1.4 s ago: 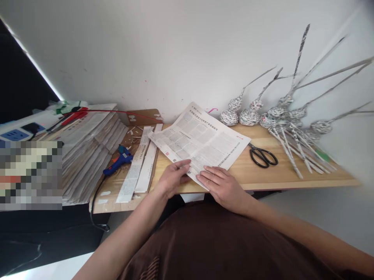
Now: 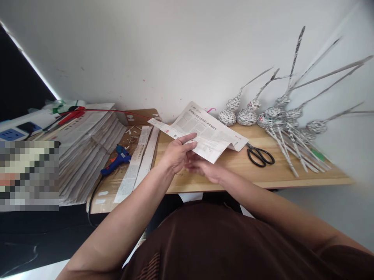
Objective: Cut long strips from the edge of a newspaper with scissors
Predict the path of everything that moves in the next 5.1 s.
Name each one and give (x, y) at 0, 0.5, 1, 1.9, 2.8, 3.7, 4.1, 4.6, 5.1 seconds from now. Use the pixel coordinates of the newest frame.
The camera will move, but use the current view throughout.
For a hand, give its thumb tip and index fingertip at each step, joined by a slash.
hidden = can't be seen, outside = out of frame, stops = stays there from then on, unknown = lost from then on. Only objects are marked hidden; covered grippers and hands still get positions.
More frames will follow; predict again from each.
folded newspaper: (200, 132) (199, 140) (200, 145) (200, 145) (200, 146) (205, 144) (209, 148) stops
black scissors: (258, 154) (258, 154) (258, 154) (256, 154) (233, 170) (252, 170) (263, 171) (263, 171) (268, 166)
left hand: (197, 143)/(196, 134) (193, 162)/(192, 153) (207, 181)/(203, 170) (206, 183)/(197, 163) (206, 182)/(191, 158) (211, 171)/(205, 156) (185, 154)/(179, 142) (174, 148)/(164, 135) (174, 149)/(163, 134)
right hand: (188, 156)/(184, 154) (213, 173)/(210, 175) (207, 181)/(207, 179) (259, 159)/(258, 153) (217, 177)/(223, 176) (232, 179)/(242, 177) (243, 179)/(253, 179) (245, 179)/(254, 179) (247, 173)/(256, 173)

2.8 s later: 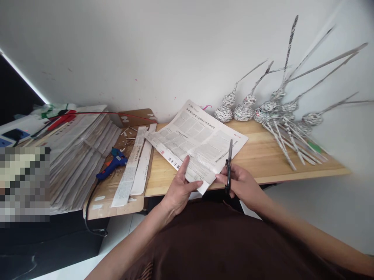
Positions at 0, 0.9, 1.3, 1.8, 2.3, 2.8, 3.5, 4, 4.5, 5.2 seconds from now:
folded newspaper: (197, 145) (202, 142) (206, 146) (206, 146) (206, 146) (203, 145) (204, 146) (206, 146) (204, 148) (199, 146)
black scissors: (228, 169) (247, 168) (259, 169) (261, 168) (264, 163) (264, 158) (264, 161) (264, 158) (255, 181) (238, 178)
left hand: (204, 181)/(188, 158) (209, 169)/(202, 155) (182, 154)/(176, 142) (170, 148)/(160, 136) (171, 149)/(159, 135) (170, 150)/(157, 133) (170, 149)/(157, 134) (169, 149)/(157, 133) (168, 149)/(155, 135) (212, 179)/(210, 170)
right hand: (215, 176)/(221, 174) (230, 177)/(240, 175) (241, 176)/(251, 176) (244, 176)/(252, 175) (245, 170)/(254, 169) (246, 165)/(255, 165) (247, 165)/(254, 165) (245, 165)/(253, 165) (239, 186)/(247, 187) (223, 189)/(231, 185)

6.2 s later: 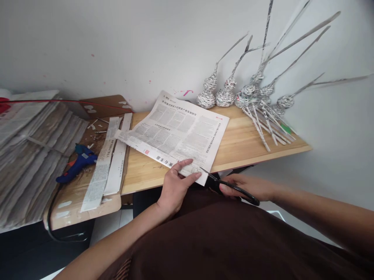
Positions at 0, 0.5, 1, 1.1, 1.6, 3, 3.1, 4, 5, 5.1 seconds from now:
black scissors: (225, 184) (226, 184) (228, 183) (228, 183) (226, 184) (218, 182) (219, 182) (216, 180) (212, 179) (212, 178)
left hand: (200, 173)/(191, 161) (201, 175)/(193, 160) (201, 176)/(193, 159) (201, 175)/(193, 159) (201, 176)/(194, 160) (201, 177)/(194, 159) (201, 177)/(194, 159) (191, 171)/(185, 157) stops

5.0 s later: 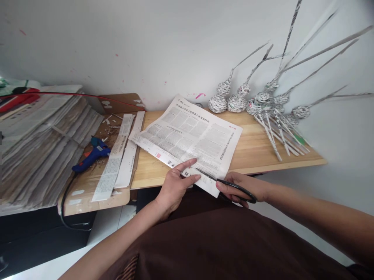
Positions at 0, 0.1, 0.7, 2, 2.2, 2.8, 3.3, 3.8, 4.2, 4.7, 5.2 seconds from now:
black scissors: (222, 183) (222, 183) (223, 184) (230, 183) (228, 185) (235, 182) (220, 182) (218, 181) (217, 183) stops
left hand: (202, 175)/(196, 159) (202, 175)/(197, 160) (196, 168)/(191, 157) (196, 172)/(192, 157) (193, 172)/(188, 158) (192, 173)/(187, 159) (194, 176)/(189, 161) (194, 178)/(189, 160) stops
right hand: (214, 188)/(231, 199) (214, 188)/(231, 199) (217, 193)/(233, 199) (216, 180)/(235, 202) (214, 184)/(229, 203) (227, 184)/(245, 203) (211, 182)/(229, 202) (209, 179)/(226, 203) (206, 184)/(223, 202) (206, 188)/(224, 202) (206, 190)/(225, 201)

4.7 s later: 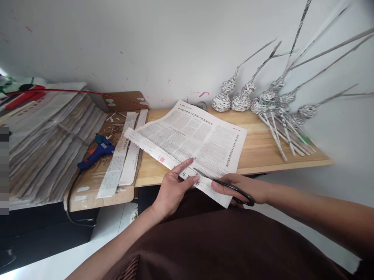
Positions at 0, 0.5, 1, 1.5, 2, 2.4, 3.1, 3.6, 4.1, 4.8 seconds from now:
black scissors: (221, 183) (221, 183) (221, 184) (220, 181) (218, 180) (216, 179) (214, 179) (213, 176) (211, 177) (206, 176)
left hand: (199, 177)/(192, 159) (199, 178)/(193, 159) (199, 177)/(193, 159) (193, 171)/(187, 156) (192, 171)/(186, 155) (194, 174)/(188, 157) (194, 174)/(188, 157) (184, 169)/(178, 153) (184, 170)/(177, 153) (186, 172)/(180, 155)
right hand: (212, 187)/(229, 201) (211, 188)/(230, 200) (212, 191)/(227, 197) (212, 189)/(231, 198) (210, 188)/(225, 196) (206, 187)/(222, 196) (204, 187)/(219, 195) (204, 185)/(221, 191) (201, 183)/(219, 190) (194, 181)/(213, 189)

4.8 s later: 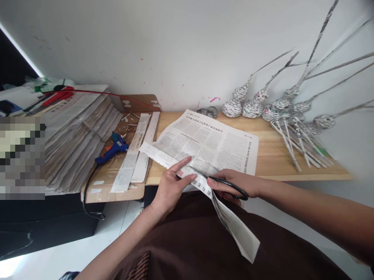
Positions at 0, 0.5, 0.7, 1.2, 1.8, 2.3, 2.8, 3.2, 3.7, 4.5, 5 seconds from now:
black scissors: (216, 180) (218, 180) (219, 179) (216, 178) (217, 175) (215, 176) (210, 174) (211, 175) (210, 173) (205, 172) (202, 173)
left hand: (196, 175)/(191, 158) (193, 171)/(188, 156) (189, 168)/(183, 154) (191, 169)/(184, 154) (185, 165)/(180, 149) (186, 166)/(180, 150) (187, 168)/(181, 151) (188, 169)/(182, 152) (179, 163)/(175, 149) (180, 165)/(175, 149) (180, 166)/(175, 150)
right hand: (205, 184)/(223, 194) (207, 188)/(225, 193) (207, 186)/(226, 193) (204, 182)/(224, 191) (204, 179)/(224, 190) (203, 182)/(223, 188) (199, 180)/(219, 188) (200, 183)/(220, 188) (198, 181)/(219, 187) (193, 181)/(214, 185) (191, 182)/(211, 184)

